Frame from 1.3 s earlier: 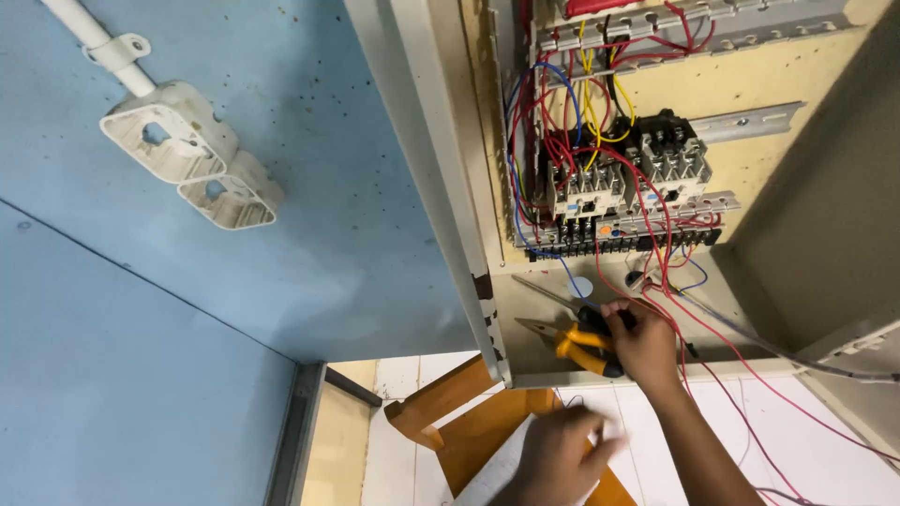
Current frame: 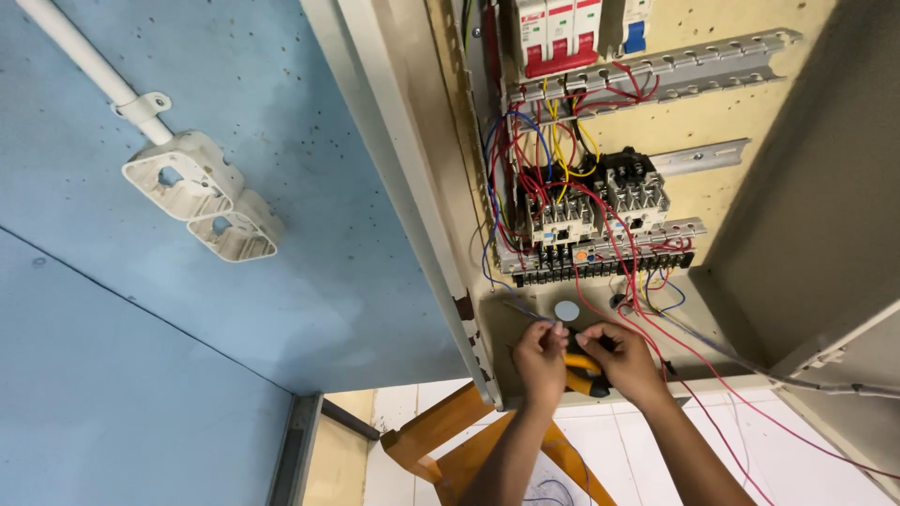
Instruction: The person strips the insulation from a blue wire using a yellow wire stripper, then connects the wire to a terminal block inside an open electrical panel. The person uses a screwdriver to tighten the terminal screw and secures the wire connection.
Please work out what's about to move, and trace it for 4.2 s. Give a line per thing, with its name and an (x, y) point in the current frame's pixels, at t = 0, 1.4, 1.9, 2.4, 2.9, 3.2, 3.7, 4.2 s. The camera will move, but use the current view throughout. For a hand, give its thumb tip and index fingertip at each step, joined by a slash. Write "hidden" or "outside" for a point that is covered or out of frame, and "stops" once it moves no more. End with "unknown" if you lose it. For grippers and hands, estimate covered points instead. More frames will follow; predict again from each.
green-handled screwdriver: (575, 339) (596, 357) (589, 353) (589, 351) (584, 351) (583, 353) (573, 360) (578, 360)
left hand: (555, 324)/(559, 325) (592, 370)/(596, 387) (595, 362)/(593, 372) (597, 360)/(594, 365) (592, 360)/(588, 366) (592, 360)/(586, 369) (586, 355)/(565, 365) (581, 348)/(566, 348)
right hand: (577, 343)/(576, 338) (611, 399)/(628, 377) (601, 390)/(614, 368) (602, 389)/(615, 367) (597, 388)/(609, 368) (596, 389)/(607, 371) (601, 382)/(588, 386) (605, 385)/(603, 395)

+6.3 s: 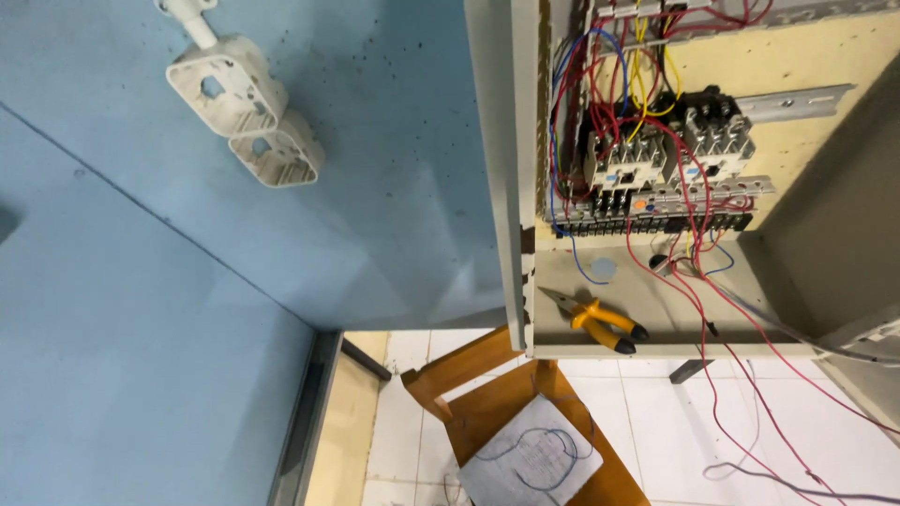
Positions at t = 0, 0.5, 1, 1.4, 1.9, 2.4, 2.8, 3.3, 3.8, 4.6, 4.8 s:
loose blue wire: (532, 433) (532, 433) (497, 463) (488, 490) outside outside (718, 404) (722, 305) (721, 228) (682, 207) (686, 201)

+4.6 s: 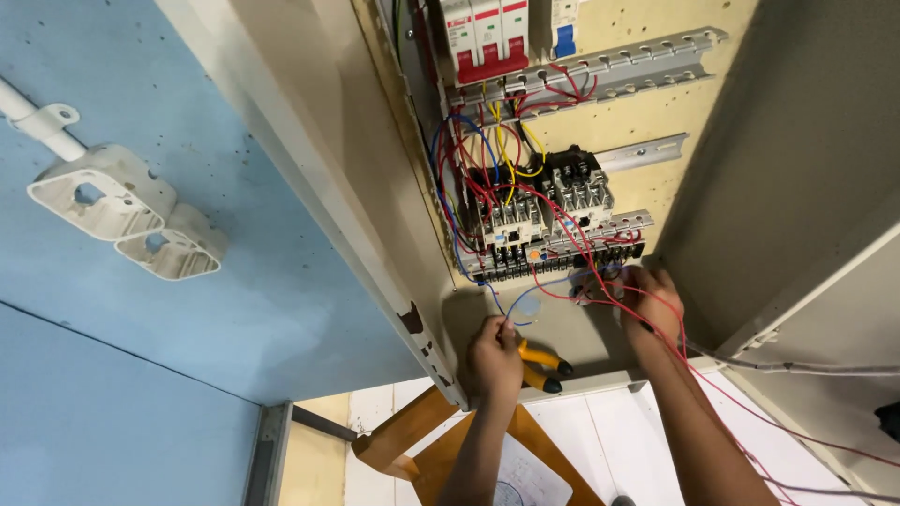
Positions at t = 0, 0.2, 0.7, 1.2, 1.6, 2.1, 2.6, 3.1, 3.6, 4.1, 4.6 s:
loose blue wire: (555, 281) (566, 267) (573, 283) (552, 306) (550, 307) (550, 312) (549, 318) (556, 339) (605, 344) (581, 462) (558, 463)
long blue wire lead: (453, 232) (453, 232) (453, 232) (453, 232) (453, 232) (453, 232) (455, 237) (451, 241) (448, 256) (446, 285) (417, 332)
left hand: (511, 323)/(512, 326) (510, 302)/(510, 299) (528, 310)/(529, 309) (536, 319)/(531, 321) (528, 324)/(520, 313) (523, 323)/(524, 323) (512, 314)/(505, 315) (529, 325)/(526, 322) (516, 354)/(520, 351) (522, 421)/(531, 432) (513, 432)/(517, 434)
right hand: (624, 282)/(626, 275) (638, 260)/(637, 256) (626, 288)/(643, 257) (565, 306)/(563, 303) (567, 303)/(564, 299) (555, 311)/(550, 305) (554, 310)/(549, 306) (532, 357)/(536, 358) (553, 357)/(525, 342) (538, 438)/(537, 437) (534, 456)/(521, 442)

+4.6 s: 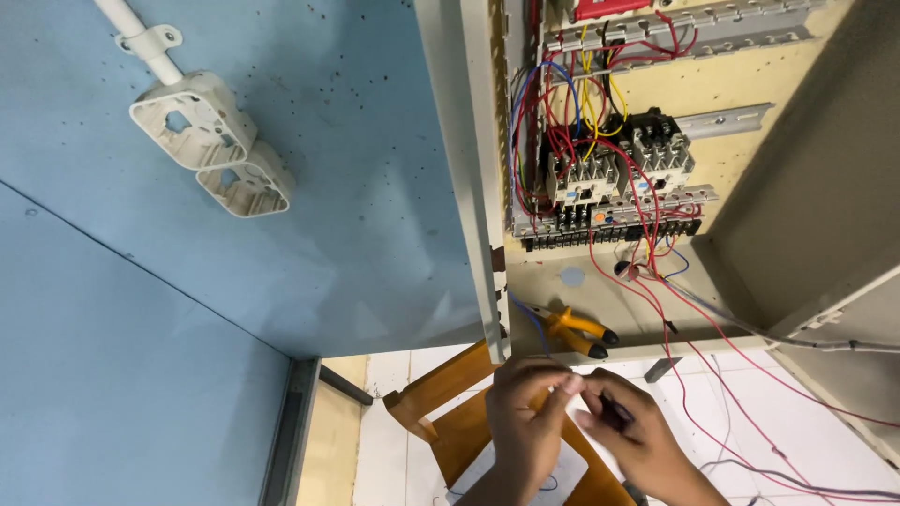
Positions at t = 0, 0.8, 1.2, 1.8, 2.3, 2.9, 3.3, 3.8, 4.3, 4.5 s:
loose blue wire: (616, 413) (698, 417) (574, 461) (564, 492) (573, 487) (548, 495) (552, 502) outside stops
long blue wire lead: (515, 260) (524, 254) (520, 260) (542, 268) (532, 266) (543, 267) (524, 262) (549, 267) (529, 263) (538, 263)
left hand: (577, 378)/(579, 382) (619, 423)/(608, 426) (608, 431)/(598, 432) (612, 455)/(592, 455) (612, 433)/(606, 436) (607, 435)/(605, 449) (596, 428)/(603, 439) (617, 454)/(608, 464) (604, 448)/(611, 453) (602, 450)/(595, 458)
right hand: (589, 408)/(573, 396) (605, 450)/(590, 458) (630, 440)/(615, 421) (623, 467)/(602, 451) (624, 432)/(619, 430) (634, 448)/(621, 433) (625, 432)/(623, 441) (630, 471)/(625, 450) (631, 451)/(629, 463) (618, 451)/(619, 459)

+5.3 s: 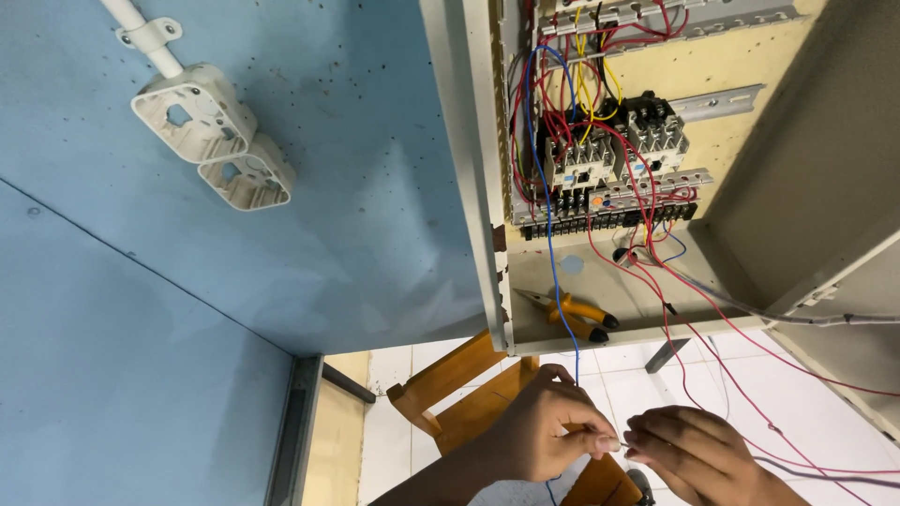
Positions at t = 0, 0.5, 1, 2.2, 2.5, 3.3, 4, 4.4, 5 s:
loose blue wire: (550, 492) (555, 492) (560, 493) (545, 463) (593, 431) (598, 401) (609, 397) (615, 395) (587, 374)
long blue wire lead: (550, 239) (533, 240) (538, 237) (525, 242) (524, 221) (551, 70) (551, 50) (542, 60) (507, 206)
left hand: (622, 437)/(613, 446) (602, 423)/(607, 432) (607, 429)/(607, 444) (595, 400)/(597, 400) (593, 250)/(567, 204) (518, 66)/(524, 52) (519, 64)/(515, 37) (524, 65)/(514, 30) (554, 294)/(549, 289)
right hand: (625, 461)/(630, 436) (628, 432)/(628, 440) (628, 452)/(627, 433) (614, 404)/(613, 420) (617, 373)/(613, 389) (622, 371)/(621, 386) unknown

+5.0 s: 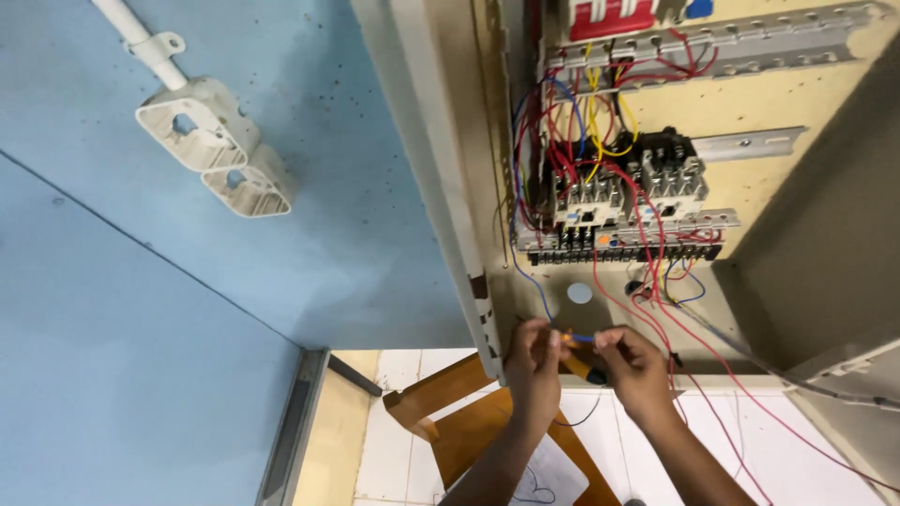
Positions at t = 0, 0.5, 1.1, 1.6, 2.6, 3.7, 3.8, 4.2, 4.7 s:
loose blue wire: (579, 419) (568, 437) (589, 396) (596, 361) (554, 395) (517, 420) (518, 423) (530, 423) (586, 431)
long blue wire lead: (513, 232) (516, 231) (502, 220) (508, 221) (495, 225) (504, 230) stops
left hand: (551, 333)/(549, 324) (551, 283)/(531, 271) (569, 280)/(563, 283) (591, 339)/(597, 343) (604, 330)/(596, 314) (590, 320)/(584, 350) (593, 324)/(574, 362) (597, 340)/(584, 354) (614, 349)/(581, 381)
right hand: (601, 339)/(599, 347) (586, 306)/(581, 305) (577, 281)/(576, 284) (586, 286)/(587, 281) (592, 324)/(592, 322) (604, 341)/(607, 321) (608, 344)/(613, 330) (615, 342)/(612, 352) (617, 361)/(615, 358)

